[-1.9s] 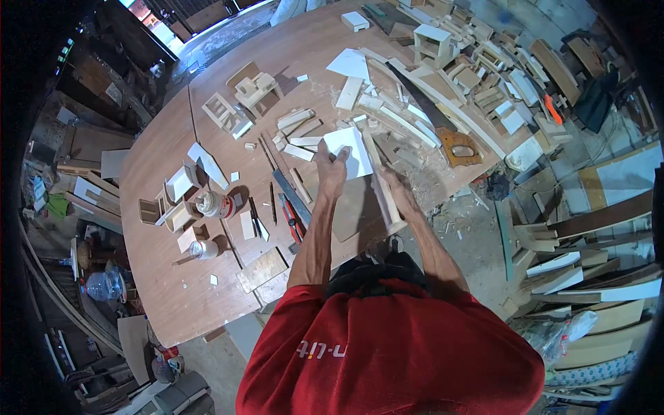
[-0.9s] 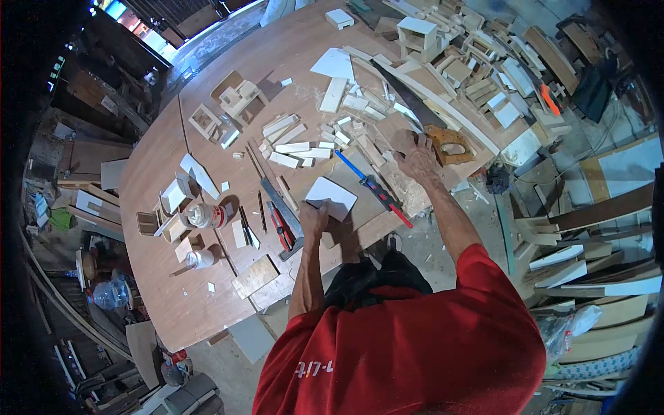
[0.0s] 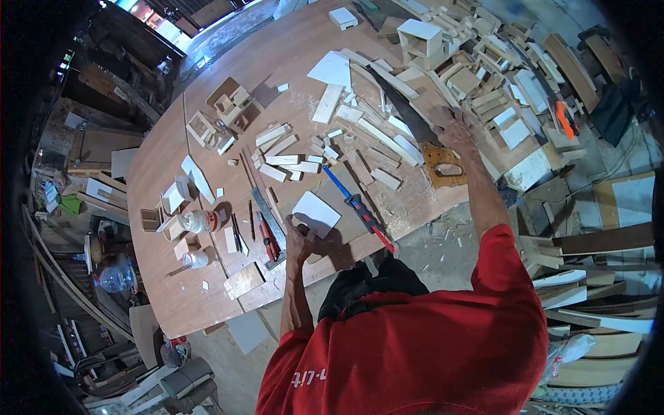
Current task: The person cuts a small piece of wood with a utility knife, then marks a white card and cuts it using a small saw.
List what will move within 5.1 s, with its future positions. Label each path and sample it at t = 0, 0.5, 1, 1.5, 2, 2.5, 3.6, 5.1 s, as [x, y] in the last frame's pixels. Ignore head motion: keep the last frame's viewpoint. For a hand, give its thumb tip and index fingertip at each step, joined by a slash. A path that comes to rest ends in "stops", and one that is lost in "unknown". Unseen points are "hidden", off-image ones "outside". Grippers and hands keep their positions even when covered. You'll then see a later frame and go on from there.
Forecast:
white square card: [316, 214] [318, 214] [319, 213] [321, 215] [337, 214] [351, 217] stops
small saw with blue blade and red-black handle: [359, 207] [356, 204] [373, 200] [404, 200] [393, 246] [387, 245] stops
left hand: [315, 229]/[294, 216] [323, 236]/[302, 205] [327, 236]/[305, 206] [332, 234]/[309, 210] [350, 232]/[337, 202] [361, 236]/[354, 209] [370, 222]/[356, 206] [372, 221]/[343, 199]
right hand: [436, 125]/[446, 105] [371, 232]/[382, 210] [380, 234]/[387, 222] [409, 229]/[415, 222] [392, 271]/[391, 267] [390, 270]/[391, 266] [389, 268]/[391, 254] [390, 277]/[397, 256]

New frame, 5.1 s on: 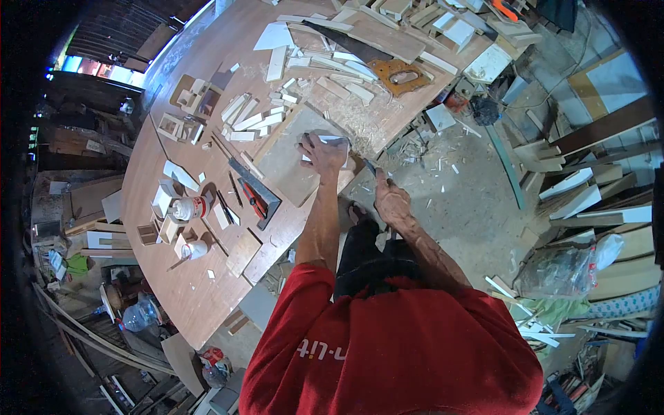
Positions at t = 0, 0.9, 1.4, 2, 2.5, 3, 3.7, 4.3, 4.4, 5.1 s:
small saw with blue blade and red-black handle: [368, 165] [360, 155] [359, 150] [359, 148] [371, 160] [369, 159] [364, 153] [367, 150] [362, 148] [360, 146]
left hand: [345, 144]/[311, 134] [344, 141]/[312, 135] [344, 149]/[312, 138] [350, 156]/[339, 137] stops
right hand: [381, 194]/[381, 170] [371, 179]/[375, 169] [367, 177]/[372, 158] [369, 172]/[373, 159] [382, 187]/[387, 171] [380, 180]/[384, 170] [375, 175]/[380, 166] [378, 171]/[381, 163] [374, 171]/[377, 163] [372, 170]/[374, 160]

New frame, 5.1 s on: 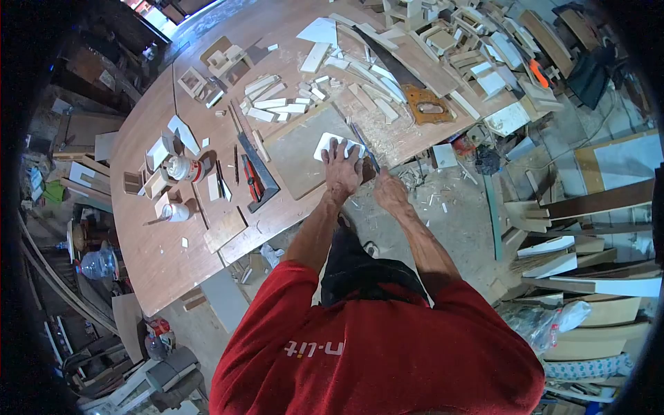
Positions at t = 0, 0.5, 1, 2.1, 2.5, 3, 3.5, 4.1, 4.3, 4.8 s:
white square card: [338, 147] [338, 147] [338, 147] [339, 147] [339, 150] [348, 147] [351, 149] [351, 155] stops
small saw with blue blade and red-black handle: [372, 159] [380, 177] [377, 168] [376, 166] [380, 167] [380, 172] [374, 172] stops
left hand: [360, 163]/[357, 148] [359, 163]/[357, 147] [360, 163]/[358, 147] [360, 165]/[358, 148] [354, 172]/[356, 147] [354, 164]/[343, 136] [359, 161]/[343, 142] stops
right hand: [377, 184]/[381, 176] [386, 200]/[391, 191] [384, 189]/[388, 181] [383, 187]/[387, 181] [383, 187]/[388, 184] [381, 190]/[385, 191] [376, 191]/[381, 192] [371, 200]/[381, 186] [370, 197]/[379, 190] [378, 199]/[380, 191]

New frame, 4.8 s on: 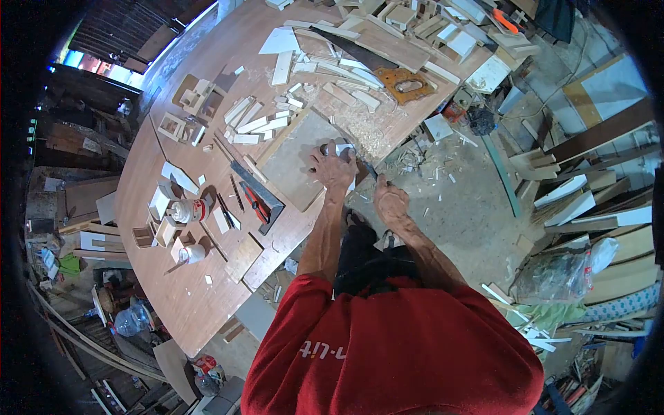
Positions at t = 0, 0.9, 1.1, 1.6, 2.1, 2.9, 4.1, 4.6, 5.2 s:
small saw with blue blade and red-black handle: [369, 169] [370, 170] [369, 169] [366, 165] [368, 164] [367, 159] [364, 156] [371, 165] [367, 157]
left hand: [351, 153]/[332, 144] [352, 149]/[330, 142] [351, 148]/[329, 141] [352, 153]/[331, 141] [355, 164]/[336, 147] [356, 161]/[349, 147] stops
right hand: [382, 190]/[382, 181] [377, 194]/[380, 177] [377, 195]/[382, 176] [375, 192]/[378, 175] [373, 181]/[378, 175] [370, 180]/[377, 172] [374, 182]/[379, 168] [378, 187]/[384, 179] [376, 180]/[381, 168]

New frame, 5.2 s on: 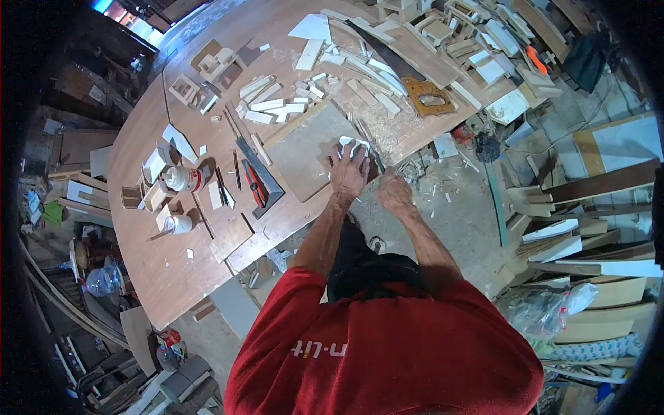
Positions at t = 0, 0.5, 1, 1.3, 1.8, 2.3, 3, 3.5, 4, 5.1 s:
small saw with blue blade and red-black handle: [378, 161] [384, 174] [378, 160] [382, 167] [381, 167] [381, 165] [386, 174] [379, 162] [379, 161] [390, 175]
left hand: [367, 163]/[364, 147] [366, 162]/[363, 146] [366, 162]/[364, 147] [366, 165]/[364, 148] [366, 162]/[364, 146] [366, 164]/[364, 148] [367, 164]/[365, 147] [366, 164]/[365, 147] [366, 166]/[364, 148] [352, 172]/[353, 137]
right hand: [383, 185]/[390, 174] [386, 197]/[394, 187] [383, 185]/[389, 171] [387, 193]/[394, 180] [387, 188]/[390, 184] [387, 186]/[391, 180] [394, 194]/[396, 188] [387, 185]/[391, 175] [387, 183]/[392, 177] [393, 192]/[397, 194]

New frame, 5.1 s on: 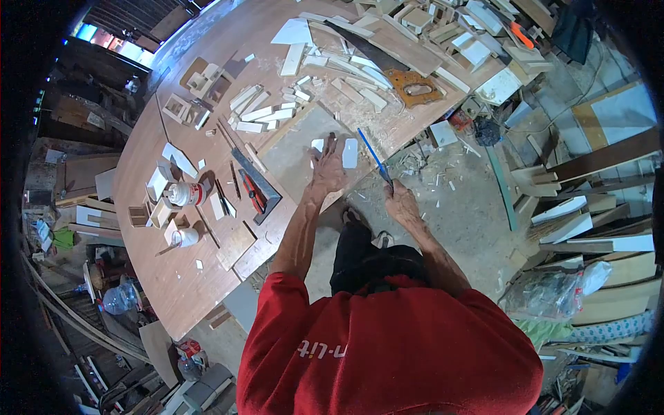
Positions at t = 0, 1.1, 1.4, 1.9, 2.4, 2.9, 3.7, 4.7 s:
white square card: [336, 153] [327, 153] [330, 153] [323, 152] [323, 152] [339, 155] [330, 151] [331, 152]
left hand: [344, 171]/[341, 136] [349, 151]/[346, 139] [345, 150]/[342, 137] [348, 138]/[346, 137] [364, 150]/[357, 150] [339, 148]/[330, 136] [351, 150]/[335, 134] [353, 149]/[336, 137]
right hand: [387, 186]/[391, 188] [377, 186]/[385, 189] [378, 186]/[384, 188] [380, 184]/[385, 180] [379, 187]/[386, 181] [386, 184]/[390, 167] [380, 188]/[380, 176] [379, 184]/[379, 173]

